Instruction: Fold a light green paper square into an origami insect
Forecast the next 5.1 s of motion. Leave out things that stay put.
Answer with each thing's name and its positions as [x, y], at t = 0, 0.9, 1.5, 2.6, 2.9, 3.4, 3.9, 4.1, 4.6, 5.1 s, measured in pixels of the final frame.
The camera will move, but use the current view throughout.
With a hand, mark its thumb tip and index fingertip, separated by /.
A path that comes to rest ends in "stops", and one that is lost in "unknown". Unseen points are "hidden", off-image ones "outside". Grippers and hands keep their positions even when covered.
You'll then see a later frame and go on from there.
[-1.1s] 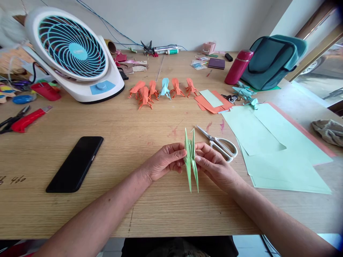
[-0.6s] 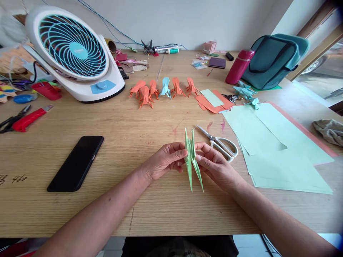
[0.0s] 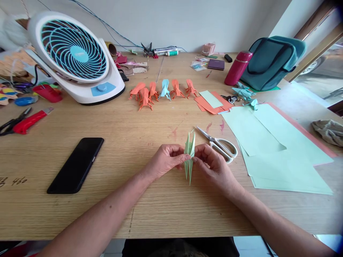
light green folded origami paper: [190, 157] [196, 155] [194, 156] [199, 153] [191, 157] [194, 162] stops
left hand: [195, 158]/[188, 160] [205, 158]/[193, 162] [203, 159]/[186, 165] [200, 157]/[201, 162] [190, 162]/[186, 157] [186, 167]/[187, 169] [188, 169]/[192, 169] [187, 173]/[191, 170] stops
right hand: [192, 158]/[193, 158] [197, 150]/[202, 154] [193, 154]/[198, 155] [194, 149]/[200, 155] [200, 150]/[204, 150] [204, 157]/[205, 152] [206, 157]/[210, 160] [201, 160]/[204, 163] [199, 164]/[200, 165] [197, 164]/[198, 166]

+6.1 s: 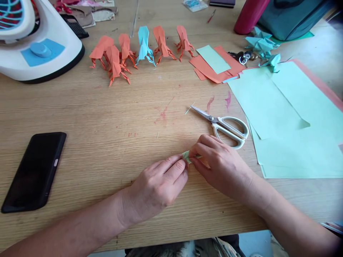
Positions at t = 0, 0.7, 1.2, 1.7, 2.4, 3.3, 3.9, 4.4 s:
left hand: [183, 173]/[188, 168] [185, 166]/[189, 165] [186, 166]/[192, 160] [186, 165]/[190, 163] [185, 168]/[191, 162] [185, 170]/[194, 161] [185, 169]/[193, 161] [185, 172]/[192, 163]
right hand: [193, 154]/[193, 160] [206, 169]/[202, 174] [207, 173]/[203, 176] [206, 170]/[198, 167] [205, 167]/[200, 166] [206, 172]/[200, 170] [207, 173]/[203, 172] [207, 175]/[206, 180]

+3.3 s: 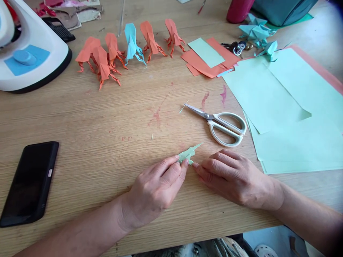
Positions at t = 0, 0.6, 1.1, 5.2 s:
light green folded origami paper: [186, 155] [186, 155] [186, 157] [180, 160]
right hand: [203, 172]/[197, 170] [204, 173]/[200, 173] [205, 176]/[204, 181] unknown

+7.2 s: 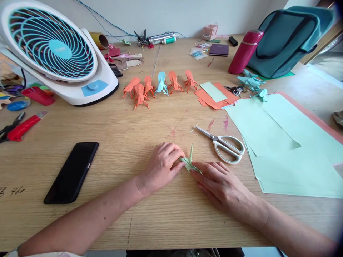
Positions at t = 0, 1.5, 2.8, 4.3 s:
left hand: [185, 162]/[184, 160] [185, 162]/[184, 163] [186, 163]/[184, 167] [179, 175]/[186, 168]
right hand: [201, 182]/[190, 176] [201, 178]/[192, 176] [200, 177]/[193, 175] [195, 180]/[188, 172]

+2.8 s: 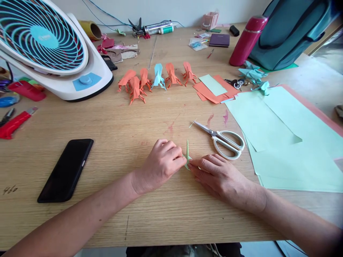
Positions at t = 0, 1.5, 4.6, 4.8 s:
left hand: [184, 159]/[182, 163] [177, 171]/[184, 165] [176, 173]/[180, 165] [182, 182]/[182, 164]
right hand: [199, 173]/[191, 171] [193, 176]/[186, 168] [189, 172]/[176, 164] [189, 175]/[174, 164]

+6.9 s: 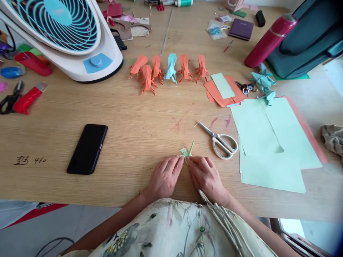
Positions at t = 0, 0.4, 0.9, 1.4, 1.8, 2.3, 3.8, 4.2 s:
light green folded origami paper: [186, 153] [187, 153] [188, 152] [187, 153] [187, 152] [190, 158] [183, 134] [184, 135]
left hand: [178, 169]/[183, 158] [180, 166]/[184, 157] [180, 165]/[184, 157] [181, 163]/[185, 157] [180, 168]/[184, 156] [173, 168]/[182, 156] [187, 131]/[183, 133] [188, 134]/[183, 136]
right hand: [192, 166]/[182, 157] [192, 166]/[185, 155] [192, 167]/[186, 154] [192, 167]/[185, 156] [191, 165]/[185, 160] [192, 163]/[192, 157] [187, 132]/[187, 136] [187, 133]/[188, 137]

